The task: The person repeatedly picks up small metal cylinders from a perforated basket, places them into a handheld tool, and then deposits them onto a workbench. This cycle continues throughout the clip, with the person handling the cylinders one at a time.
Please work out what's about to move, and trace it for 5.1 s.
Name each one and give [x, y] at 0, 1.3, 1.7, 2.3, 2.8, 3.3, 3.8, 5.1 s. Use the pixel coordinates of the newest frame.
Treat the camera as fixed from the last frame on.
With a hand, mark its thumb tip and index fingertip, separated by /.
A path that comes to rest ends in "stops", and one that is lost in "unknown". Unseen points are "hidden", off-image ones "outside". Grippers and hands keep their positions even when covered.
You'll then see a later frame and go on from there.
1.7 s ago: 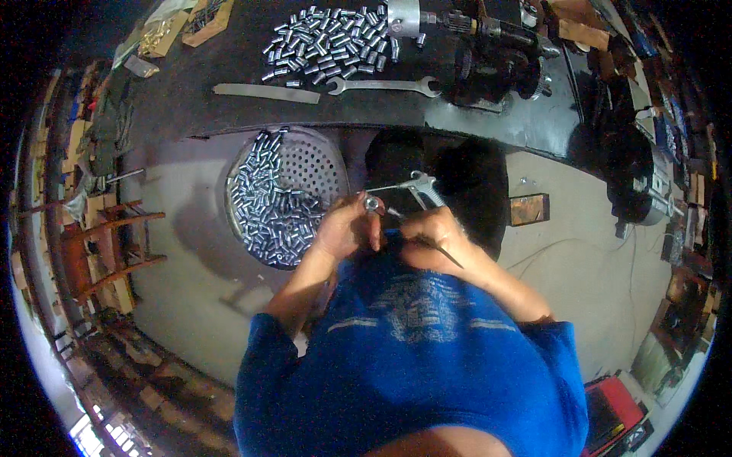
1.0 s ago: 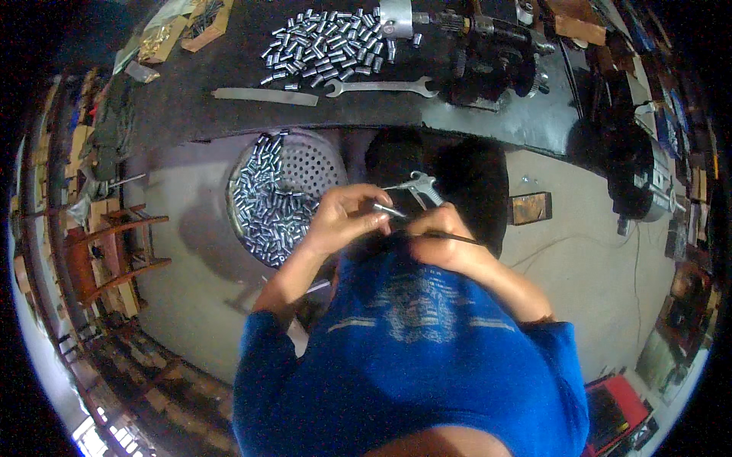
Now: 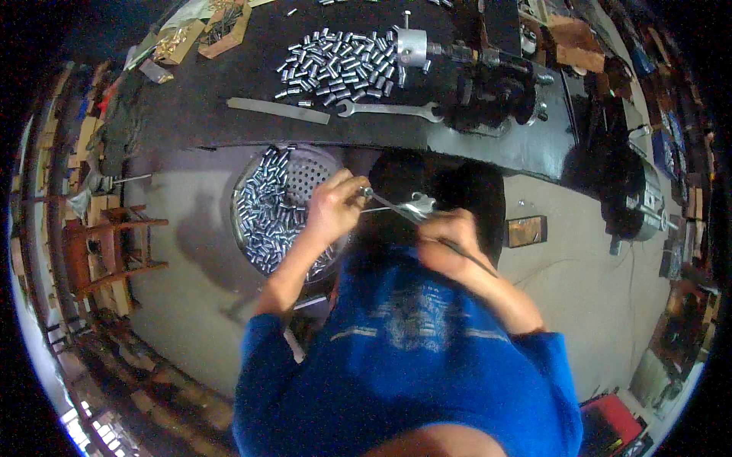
thin metal hand file: [436, 235] [435, 256] [421, 257] [436, 258] [415, 253] [420, 257] [415, 258] [438, 264]
small metal cylinder: hidden hidden hidden [300, 199] [352, 215] [363, 223] [384, 236] [361, 211]
left hand: [363, 195]/[366, 183] [276, 220]/[261, 226] [283, 220]/[273, 218] [306, 199]/[298, 196] [341, 215]/[352, 208] [374, 232]/[369, 220] [378, 241]/[385, 227] [360, 213]/[363, 203]
right hand: [422, 249]/[441, 245] [430, 263]/[441, 264] [420, 264]/[433, 266] [430, 264]/[440, 265] [410, 269]/[425, 266] [410, 270]/[425, 265] [402, 272]/[409, 264] [424, 287]/[449, 276]

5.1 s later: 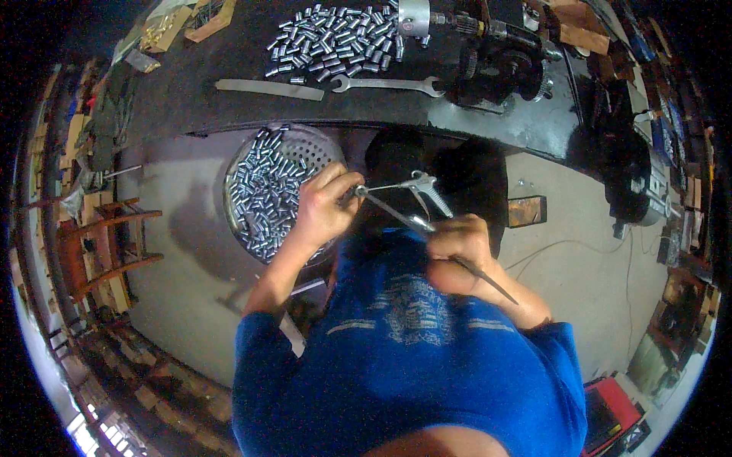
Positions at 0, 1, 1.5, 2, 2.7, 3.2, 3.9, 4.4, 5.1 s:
thin metal hand file: [444, 246] [449, 233] [438, 216] [433, 223] [434, 229] [421, 240] [420, 239] [433, 238] [450, 241]
small metal cylinder: [359, 191] [336, 17] hidden hidden hidden hidden hidden hidden hidden
small metal cylinder: hidden hidden hidden hidden [325, 175] [371, 205] [349, 189] [386, 204] [365, 193]
left hand: [358, 193]/[361, 183] [353, 27]/[341, 14] [411, 188]/[418, 190] [323, 170]/[324, 163] [326, 176]/[327, 174] [357, 190]/[375, 202] [353, 192]/[355, 177] [395, 210]/[394, 200] [357, 199]/[363, 184]
right hand: [429, 270]/[455, 259] [436, 238]/[451, 239] [419, 227]/[434, 225] [433, 233]/[444, 231] [421, 243]/[436, 240] [408, 252]/[420, 245] [410, 251]/[424, 244] [417, 249]/[432, 244] [438, 266]/[461, 254]

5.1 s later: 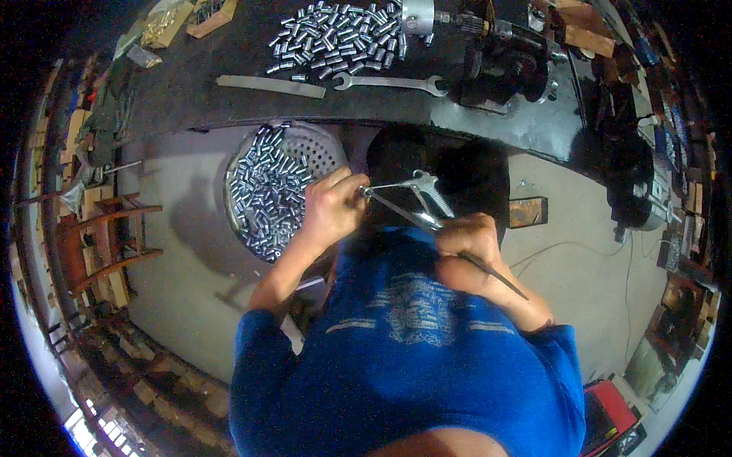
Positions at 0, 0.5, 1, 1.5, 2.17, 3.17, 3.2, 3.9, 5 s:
thin metal hand file: [451, 242] [451, 216] [448, 213] [477, 206] [500, 381] [469, 249] [452, 245] [439, 231] [425, 241]
small metal cylinder: [366, 192] [360, 171] [364, 168] [340, 139] [310, 64] hidden hidden hidden hidden
small metal cylinder: hidden hidden hidden hidden hidden hidden hidden [325, 179] [387, 211]
left hand: [358, 198]/[364, 183] [360, 178]/[363, 165] [362, 176]/[366, 161] [350, 144]/[343, 133] [315, 72]/[308, 60] [309, 189]/[304, 185] [307, 192]/[302, 188] [324, 178]/[322, 175] [384, 217]/[392, 202]
right hand: [437, 267]/[462, 256] [436, 235]/[462, 226] [431, 235]/[456, 225] [465, 221]/[484, 226] unknown

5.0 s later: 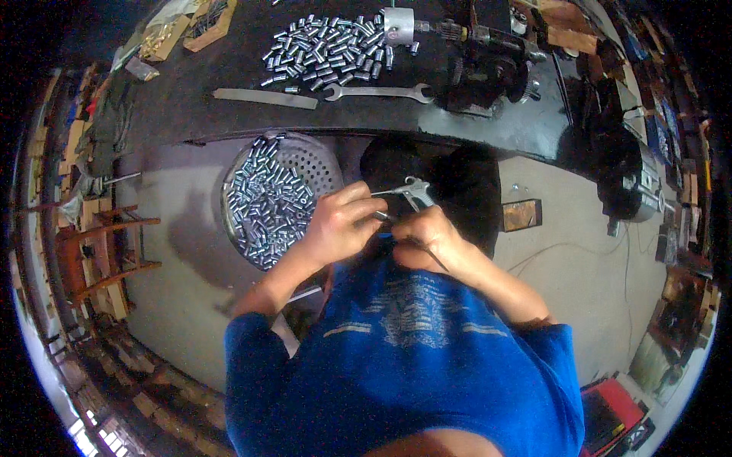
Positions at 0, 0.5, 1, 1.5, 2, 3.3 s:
thin metal hand file: [416, 242] [411, 230] [418, 238] [424, 224] [440, 246] [427, 203]
small metal cylinder: [379, 215] [383, 210] [382, 206] [381, 205] [356, 191] hidden
left hand: [376, 221]/[383, 206] [378, 202]/[385, 209] [383, 212]/[390, 202] [383, 211]/[388, 201] [353, 196]/[355, 182] [382, 132]/[383, 136]
right hand: [399, 253]/[410, 246] [401, 252]/[411, 242] [402, 248]/[406, 241] [408, 241]/[426, 238] [430, 273]/[455, 263] [417, 213]/[431, 214]

